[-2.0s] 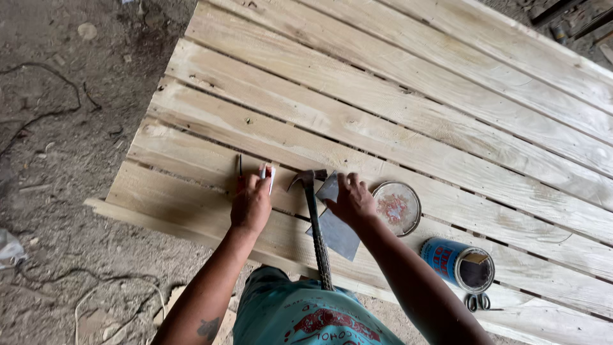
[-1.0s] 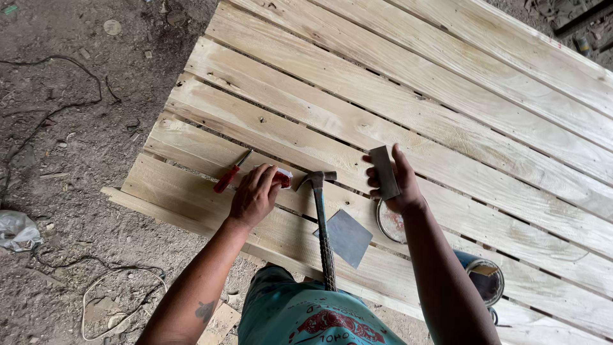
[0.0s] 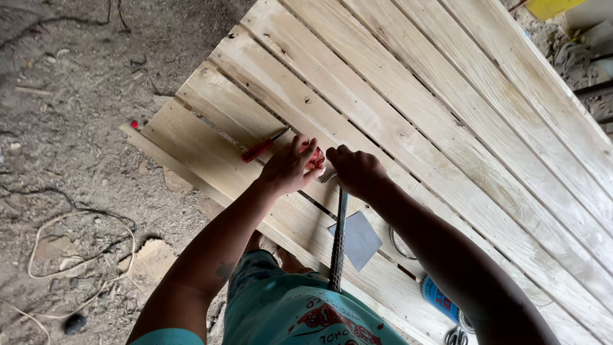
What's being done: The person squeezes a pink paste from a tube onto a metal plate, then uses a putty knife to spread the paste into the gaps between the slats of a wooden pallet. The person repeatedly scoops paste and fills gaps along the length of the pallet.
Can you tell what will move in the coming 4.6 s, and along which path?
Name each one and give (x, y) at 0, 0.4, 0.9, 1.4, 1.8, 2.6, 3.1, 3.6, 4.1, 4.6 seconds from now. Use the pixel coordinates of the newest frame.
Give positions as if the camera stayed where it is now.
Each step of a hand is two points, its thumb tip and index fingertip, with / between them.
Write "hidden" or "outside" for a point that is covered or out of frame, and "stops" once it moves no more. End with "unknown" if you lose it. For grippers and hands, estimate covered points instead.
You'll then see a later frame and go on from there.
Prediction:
red and white paste tube: (313, 158) (315, 161) (316, 165) (315, 169) (316, 167) (309, 165) (312, 153) (387, 163) (469, 211) (482, 231)
gray metal scraper blade: (345, 159) (336, 159) (326, 159) (326, 160) (326, 161) (325, 162) (333, 163) (410, 189) (481, 241) (478, 252)
left hand: (321, 172)/(314, 139) (325, 176)/(313, 139) (325, 182)/(314, 140) (325, 183)/(315, 144) (324, 183)/(314, 146) (307, 161)/(281, 146) (311, 151)/(303, 150) (373, 166)/(387, 150) (473, 207)/(468, 198) (487, 229)/(479, 221)
right hand: (341, 176)/(335, 159) (331, 168)/(330, 155) (338, 178)/(331, 153) (331, 172)/(332, 162) (341, 166)/(330, 158) (327, 177)/(329, 164) (334, 175)/(330, 162) (413, 209)/(412, 189) (475, 255)/(488, 242) (474, 265)/(481, 256)

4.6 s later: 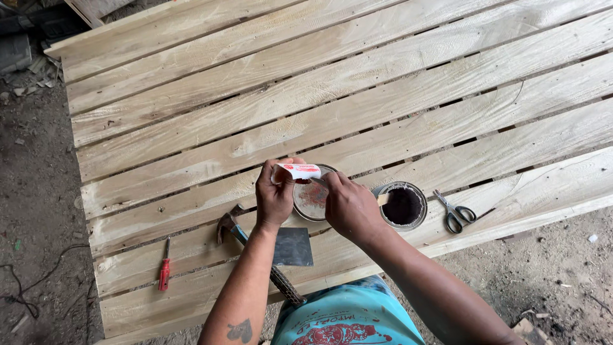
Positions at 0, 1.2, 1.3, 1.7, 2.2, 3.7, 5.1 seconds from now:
red and white paste tube: (298, 172) (293, 185) (293, 184) (292, 186) (272, 174) (291, 195) (310, 193)
gray metal scraper blade: (321, 182) (314, 215) (314, 215) (308, 216) (327, 199) (306, 208) (327, 207)
left hand: (290, 171)/(293, 165) (285, 184)/(287, 176) (282, 181)/(285, 176) (280, 177)/(284, 176) (256, 165)/(261, 166) (279, 182)/(279, 187) (305, 196)/(304, 186)
right hand: (331, 194)/(328, 182) (319, 211)/(315, 203) (316, 209)/(310, 199) (313, 209)/(308, 200) (334, 210)/(329, 198) (314, 223)/(305, 203) (325, 205)/(334, 211)

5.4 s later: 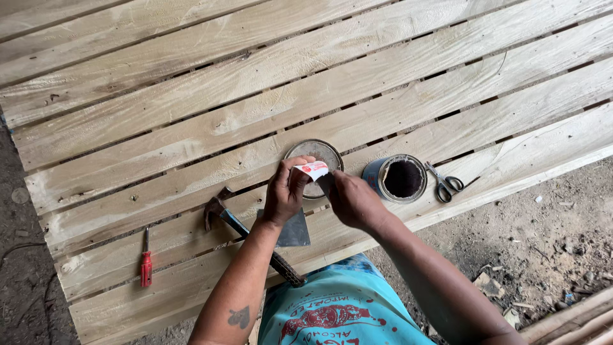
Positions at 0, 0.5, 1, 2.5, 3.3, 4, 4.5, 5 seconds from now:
red and white paste tube: (311, 171) (308, 172) (301, 175) (212, 230) (214, 242) (180, 254) (190, 254) (188, 253)
gray metal scraper blade: (326, 184) (328, 203) (330, 203) (314, 172) (238, 265) (219, 260) (222, 268) (215, 272)
left hand: (305, 173)/(304, 162) (291, 171)/(297, 164) (281, 170)/(291, 164) (189, 221)/(188, 218) (194, 230)/(187, 233) (163, 258)/(156, 258) (197, 255)/(183, 268) (182, 255)/(187, 249)
right hand: (326, 183)/(331, 183) (332, 197)/(321, 187) (333, 192)/(328, 189) (325, 185)/(315, 172) (250, 264)/(231, 264) (219, 257)/(212, 257) (228, 263)/(229, 259) (225, 267)/(224, 264)

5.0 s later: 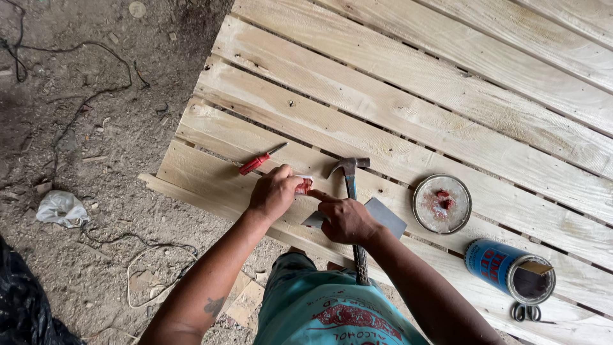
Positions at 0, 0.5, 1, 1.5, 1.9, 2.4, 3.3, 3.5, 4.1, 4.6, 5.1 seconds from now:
red and white paste tube: (301, 184) (300, 184) (298, 181) (294, 181) (293, 183) (293, 184) (306, 178) (311, 176) stops
gray metal scraper blade: (316, 218) (321, 205) (307, 189) (308, 169) (309, 171) (317, 176) (322, 180) (322, 177) (327, 175) (328, 179) (320, 176)
left hand: (296, 182)/(302, 180) (305, 198)/(301, 176) (310, 196)/(301, 168) (300, 193)/(288, 155) (297, 197)/(287, 159) (298, 201)/(288, 162) (316, 197)/(296, 160) (321, 188)/(299, 157) (324, 189)/(297, 161) (321, 189)/(300, 159) (319, 200)/(302, 161)
right hand: (328, 222)/(329, 219) (332, 216)/(324, 200) (314, 195)/(309, 184) (308, 174)/(309, 171) (312, 172)/(310, 167) (317, 169)/(311, 162) (327, 187)/(322, 179) (325, 184)/(322, 174) (331, 178)/(335, 174) (324, 170)/(318, 164) (330, 172)/(319, 173)

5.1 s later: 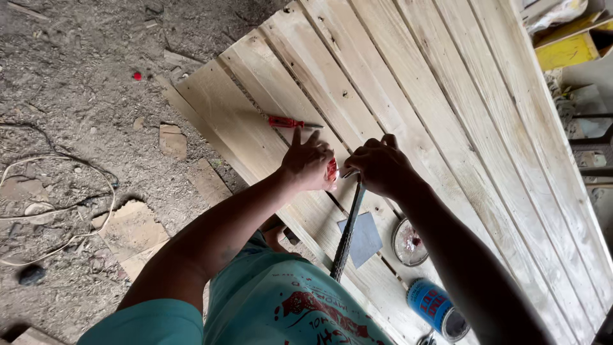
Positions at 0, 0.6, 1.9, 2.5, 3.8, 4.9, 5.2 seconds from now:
red and white paste tube: (330, 171) (333, 171) (326, 169) (316, 164) (330, 173) (314, 149) (313, 147)
gray metal scraper blade: (349, 172) (344, 172) (333, 168) hidden hidden (331, 154) (327, 152)
left hand: (331, 193)/(328, 150) (330, 187)/(336, 152) (322, 178)/(326, 139) (313, 173)/(323, 150) (321, 190)/(325, 153) (302, 157)/(308, 153) (304, 165)/(308, 152)
right hand: (361, 174)/(348, 170) (352, 171)/(341, 170) (350, 175)/(326, 169) (342, 174)/(317, 168) (354, 172)/(340, 169) (343, 168)/(334, 153) (340, 164)/(331, 150)

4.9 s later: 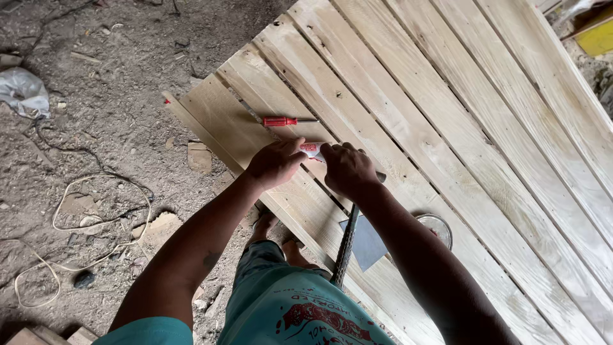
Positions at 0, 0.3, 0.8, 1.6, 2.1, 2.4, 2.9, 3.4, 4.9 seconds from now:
gray metal scraper blade: (323, 153) (319, 151) (316, 150) (323, 152) (404, 205) (450, 269) (427, 271) (450, 284) outside
gray metal scraper blade: (365, 241) (365, 241) (365, 241) (365, 241) (365, 241) (365, 241) (365, 243) (383, 212) (444, 277)
left hand: (298, 159)/(302, 154) (300, 166)/(301, 153) (299, 163)/(306, 149) (296, 161)/(302, 144) (320, 178)/(321, 161) (366, 258)/(385, 238) (361, 246)/(380, 229) (403, 188)/(416, 209) (438, 282)/(454, 275)
right hand: (335, 166)/(327, 152) (332, 162)/(324, 149) (326, 161)/(324, 143) (332, 155)/(322, 150) (412, 202)/(410, 184) (445, 277)/(448, 262) (417, 272)/(412, 257) (455, 292)/(465, 280) (505, 337)/(508, 338)

